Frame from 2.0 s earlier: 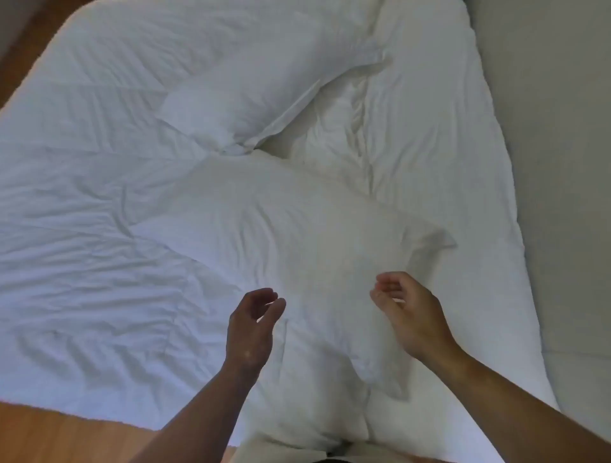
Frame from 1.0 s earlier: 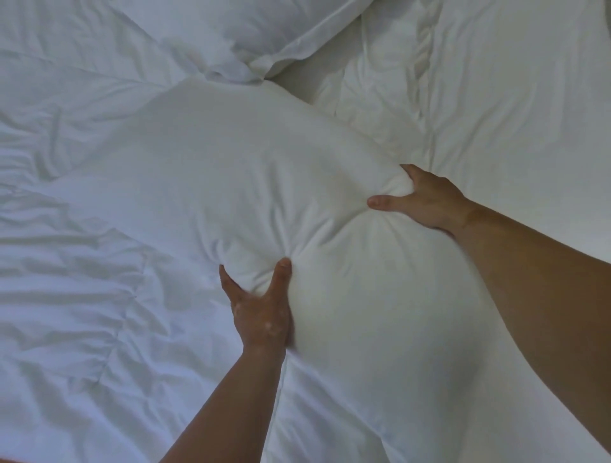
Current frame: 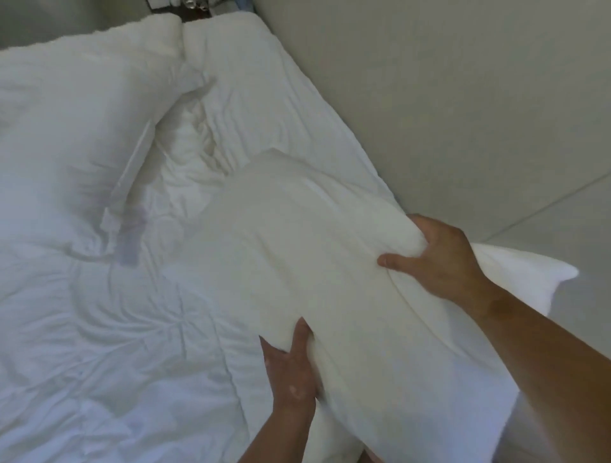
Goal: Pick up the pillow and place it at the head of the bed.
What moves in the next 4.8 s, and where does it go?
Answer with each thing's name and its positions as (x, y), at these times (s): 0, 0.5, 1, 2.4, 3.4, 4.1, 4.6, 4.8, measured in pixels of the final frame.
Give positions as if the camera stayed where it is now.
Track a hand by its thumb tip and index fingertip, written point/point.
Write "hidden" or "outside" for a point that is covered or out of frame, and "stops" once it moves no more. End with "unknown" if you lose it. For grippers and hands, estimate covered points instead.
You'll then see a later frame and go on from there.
white pillow: (353, 301) (417, 249) (383, 254) (391, 258) (439, 219) (420, 238) (429, 229) (416, 231)
left hand: (306, 315)/(263, 306) (379, 262)/(342, 245) (359, 258)/(328, 265) (387, 198)/(385, 182) (441, 147)/(444, 128) (407, 151)/(422, 123) (414, 132)/(415, 116) (407, 146)/(410, 127)
right hand: (376, 260)/(392, 230) (466, 225)/(490, 203) (421, 240)/(441, 227) (457, 282)/(477, 268) (510, 253)/(542, 253) (495, 269)/(532, 265) (524, 250)/(558, 258) (505, 266)/(539, 273)

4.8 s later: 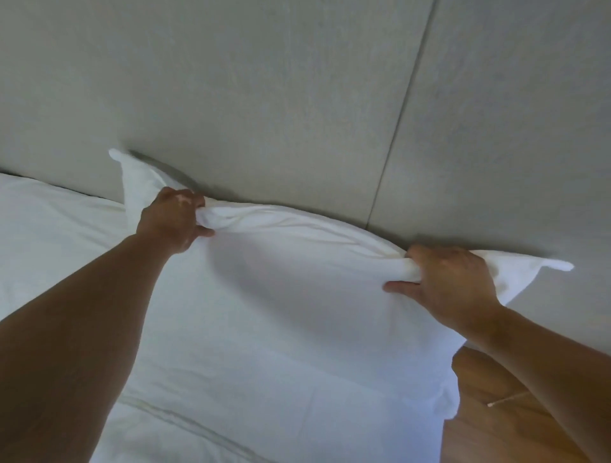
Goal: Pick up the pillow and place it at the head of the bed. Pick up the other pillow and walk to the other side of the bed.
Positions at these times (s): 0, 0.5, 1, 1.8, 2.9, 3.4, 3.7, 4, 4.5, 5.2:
white pillow: (296, 296) (262, 298) stops
left hand: (212, 233)/(199, 212) (210, 262)/(172, 220) outside outside outside outside outside outside outside outside
right hand: (387, 291)/(417, 272) (414, 309)/(422, 256) outside outside outside outside outside outside outside outside

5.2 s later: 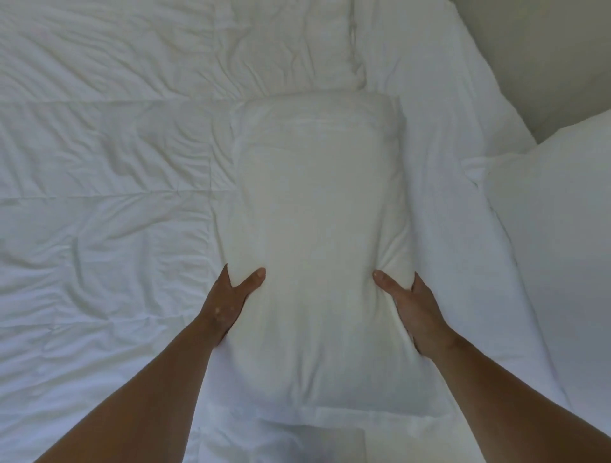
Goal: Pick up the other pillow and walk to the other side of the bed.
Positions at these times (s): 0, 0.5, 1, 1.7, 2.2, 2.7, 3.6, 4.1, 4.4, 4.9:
white pillow with side flap: (320, 258) (369, 455) outside hidden hidden hidden hidden outside outside outside
left hand: (265, 269)/(255, 260) outside/(257, 429) unknown
right hand: (373, 274)/(383, 264) (456, 410)/(465, 370) outside unknown

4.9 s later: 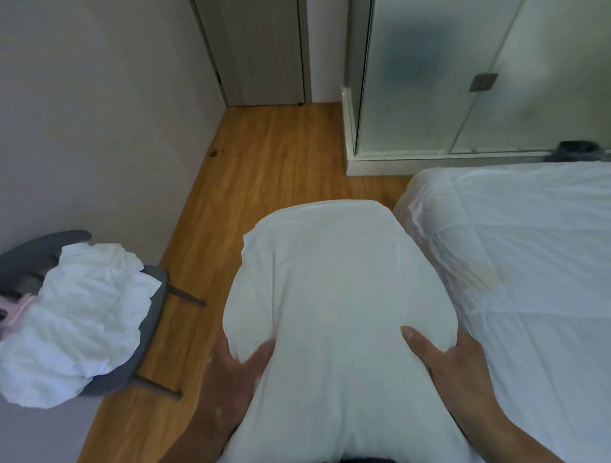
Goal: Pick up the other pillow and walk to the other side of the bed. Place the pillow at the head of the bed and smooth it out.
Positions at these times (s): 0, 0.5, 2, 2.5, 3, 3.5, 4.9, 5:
white pillow with side flap: (339, 334) (352, 153) (499, 35) (596, 21) outside outside outside outside
left hand: (279, 339)/(229, 305) (316, 141)/(293, 137) (486, 25)/(492, 21) (585, 10)/(590, 10) outside outside outside outside
right hand: (405, 332)/(414, 320) (393, 158)/(403, 155) (510, 41)/(515, 47) (608, 30)/outside outside outside outside outside

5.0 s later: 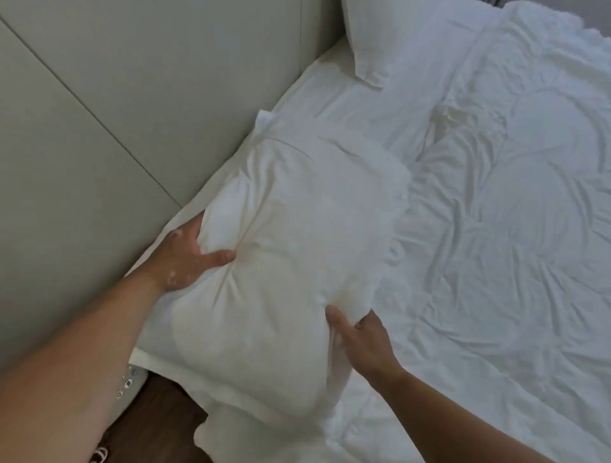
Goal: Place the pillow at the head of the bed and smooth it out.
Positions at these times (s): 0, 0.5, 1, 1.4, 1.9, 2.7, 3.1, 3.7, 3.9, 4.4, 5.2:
white pillow with side flap: (282, 272) (261, 271) (255, 276) (236, 256) (153, 204) (141, 199) (151, 197) (162, 192) (143, 199) (162, 206) (286, 289)
left hand: (242, 254)/(229, 208) (211, 271)/(188, 235) (195, 295)/(186, 277) (188, 271)/(173, 238) (98, 195)/(57, 145) (53, 203)/(10, 178) (44, 225)/outside (123, 276)/(102, 274) (31, 251)/outside (15, 259)/(45, 258) (182, 306)/(143, 325)
right hand: (326, 309)/(330, 306) (254, 221)/(260, 209) (252, 235)/(225, 206) (247, 204)/(247, 186) (192, 133)/(188, 112) (212, 73)/(208, 85) (222, 129)/(234, 72) (278, 112)/(283, 118) (226, 94)/(204, 32) (244, 166)/(216, 139) (274, 222)/(269, 186)

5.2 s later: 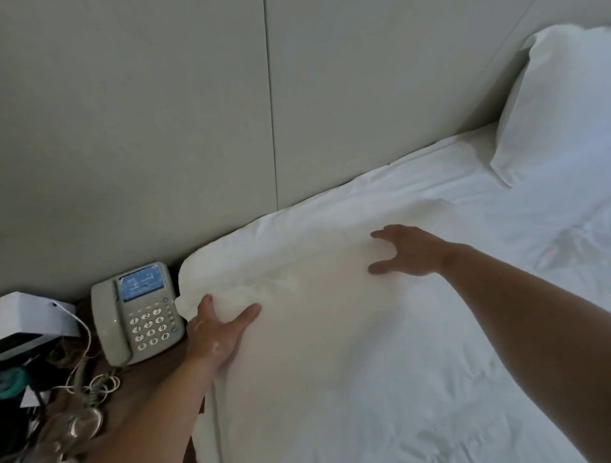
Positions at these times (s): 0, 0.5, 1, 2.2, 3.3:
white pillow with side flap: (348, 339) (341, 340) (276, 213) (287, 192) (308, 202)
left hand: (257, 303)/(211, 296) (267, 317)/(232, 302) (189, 219)/(147, 187) (217, 222)/(201, 209) (239, 279)/(233, 293)
right hand: (368, 271)/(372, 234) (343, 262)/(361, 271) (334, 137)/(364, 156) (413, 119)/(418, 126) (400, 227)/(399, 230)

